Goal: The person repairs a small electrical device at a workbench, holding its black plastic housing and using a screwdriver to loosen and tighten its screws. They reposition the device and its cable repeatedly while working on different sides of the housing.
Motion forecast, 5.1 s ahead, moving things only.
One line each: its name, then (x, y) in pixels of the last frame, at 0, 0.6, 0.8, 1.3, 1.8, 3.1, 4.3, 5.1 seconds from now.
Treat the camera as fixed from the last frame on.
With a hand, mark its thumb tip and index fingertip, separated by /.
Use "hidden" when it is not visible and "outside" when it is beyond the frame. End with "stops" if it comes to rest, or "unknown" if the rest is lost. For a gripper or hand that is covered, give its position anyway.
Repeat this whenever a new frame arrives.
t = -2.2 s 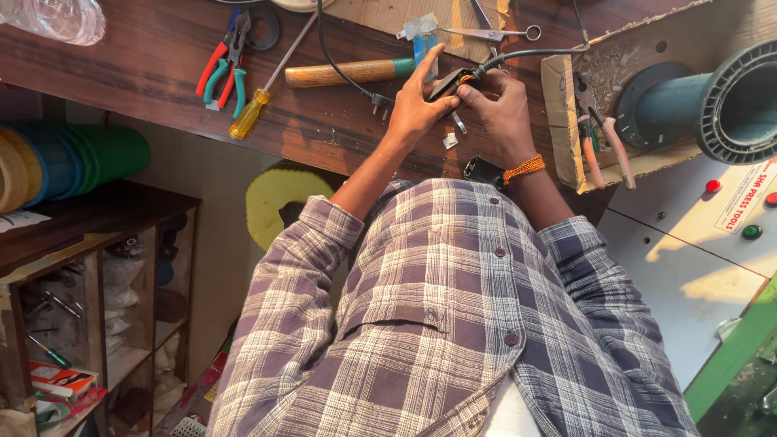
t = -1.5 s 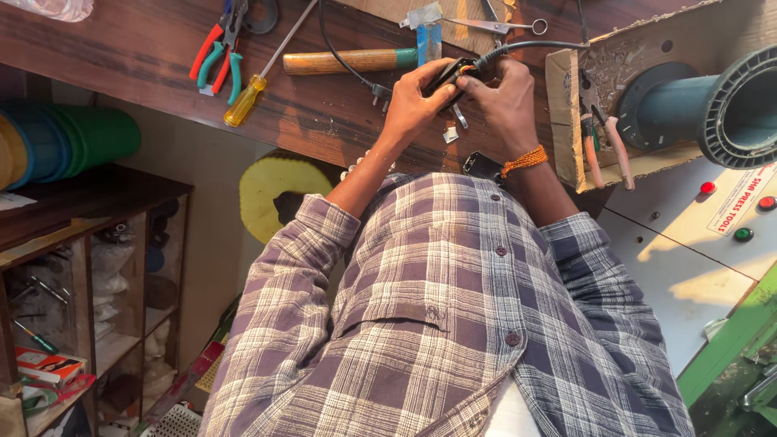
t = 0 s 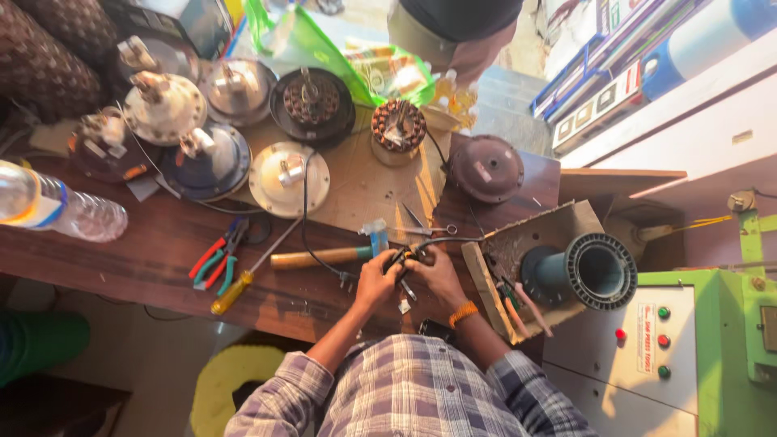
black plastic electrical device with cable: (398, 257) (399, 267) (402, 269) (403, 278) (408, 279) (402, 267) (406, 270) (409, 275)
left hand: (398, 266)/(396, 252) (397, 276)/(400, 262) (401, 277)/(403, 260) (405, 284)/(405, 265) (409, 286)/(409, 268) (401, 274)/(397, 253) (410, 277)/(405, 256) (409, 284)/(409, 260)
right hand: (408, 264)/(412, 253) (412, 272)/(410, 265) (417, 273)/(414, 268) (416, 277)/(414, 266) (409, 295)/(420, 272) (424, 268)/(421, 259) (418, 268)/(418, 259) (418, 274)/(419, 265)

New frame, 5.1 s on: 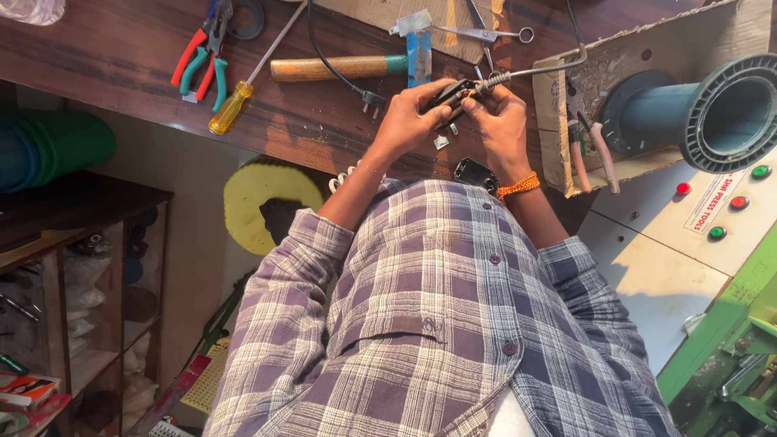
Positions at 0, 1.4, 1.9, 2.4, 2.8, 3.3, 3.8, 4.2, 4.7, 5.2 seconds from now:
black plastic electrical device with cable: (452, 100) (442, 107) (442, 111) (435, 113) (434, 110) (426, 96) (438, 88) (433, 86) (420, 87) (419, 81)
long green-handled screwdriver: hidden hidden hidden (505, 150) (505, 150) (503, 150) (629, 191) (563, 135) (571, 119) (543, 116)
left hand: (450, 111)/(454, 79) (435, 132)/(441, 122) (431, 131)/(432, 127) (424, 131)/(433, 118) (423, 130)/(432, 117) (422, 115)/(426, 109) (424, 112)/(435, 96) (425, 109)/(436, 94) (412, 106)/(417, 80) (411, 102)/(414, 72)
right hand: (464, 99)/(467, 87) (461, 99)/(462, 94) (458, 105)/(459, 101) (529, 145)/(523, 133) (617, 189)/(614, 183) (523, 208)/(543, 191) (750, 258)/outside (648, 182)/(719, 158) (636, 139)/(732, 135) (590, 146)/(654, 139)

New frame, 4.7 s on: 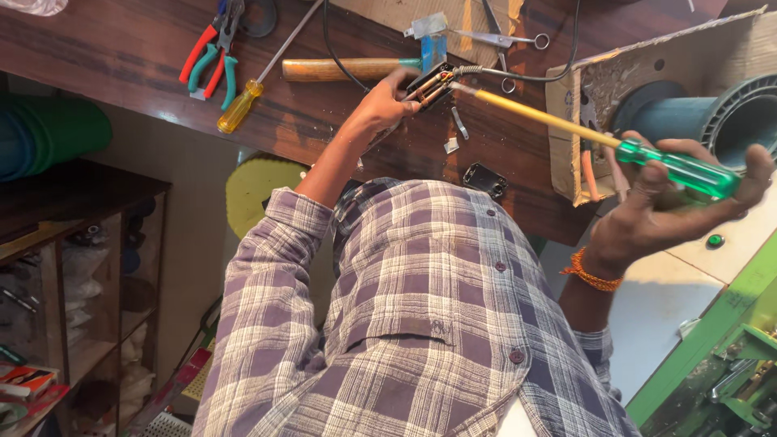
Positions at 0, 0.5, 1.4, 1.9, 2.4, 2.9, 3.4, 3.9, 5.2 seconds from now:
black plastic electrical device with cable: (429, 86) (428, 80) (437, 76) (438, 77) (439, 78) (439, 78) (419, 87) (397, 91) (391, 91)
long green-handled screwdriver: (589, 135) (563, 133) (533, 140) (521, 142) (516, 139) (533, 133) (570, 135) (521, 148) (518, 141)
left hand: (420, 106)/(426, 80) (419, 102)/(423, 71) (427, 98)/(429, 65) (425, 97)/(428, 69) (426, 96)/(431, 66) (429, 97)/(431, 65) (411, 108)/(407, 70) (389, 116)/(387, 68) (386, 112)/(388, 92)
right hand: (651, 155)/(746, 155) (606, 162)/(671, 159) (586, 169)/(647, 170) (568, 175)/(614, 171) (575, 167)/(619, 168) (596, 162)/(646, 166) (660, 178)/(704, 177) (585, 180)/(604, 179) (578, 163)/(618, 165)

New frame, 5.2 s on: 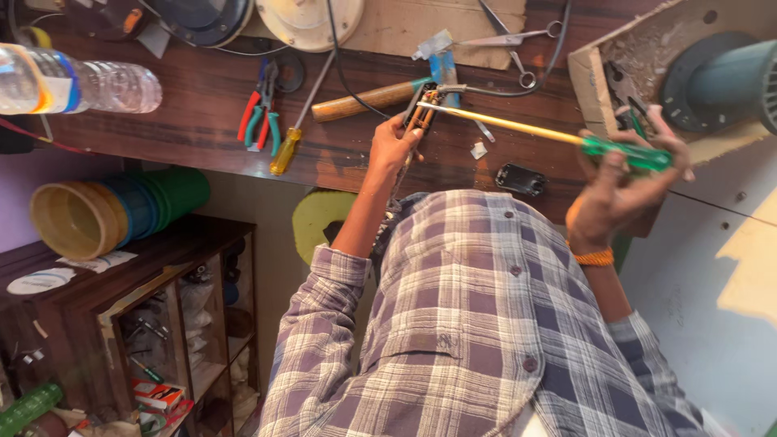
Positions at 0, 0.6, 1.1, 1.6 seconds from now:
black plastic electrical device with cable: (421, 109) (427, 111) (432, 108) (440, 105)
long green-handled screwdriver: (544, 134) (537, 159) stops
left hand: (419, 130)/(419, 111) (422, 132)/(426, 115) (428, 129)/(432, 116) (435, 126)/(438, 110)
right hand: (618, 145)/(669, 139) (592, 181)/(640, 174) (596, 187)/(646, 184) (595, 179)/(647, 172)

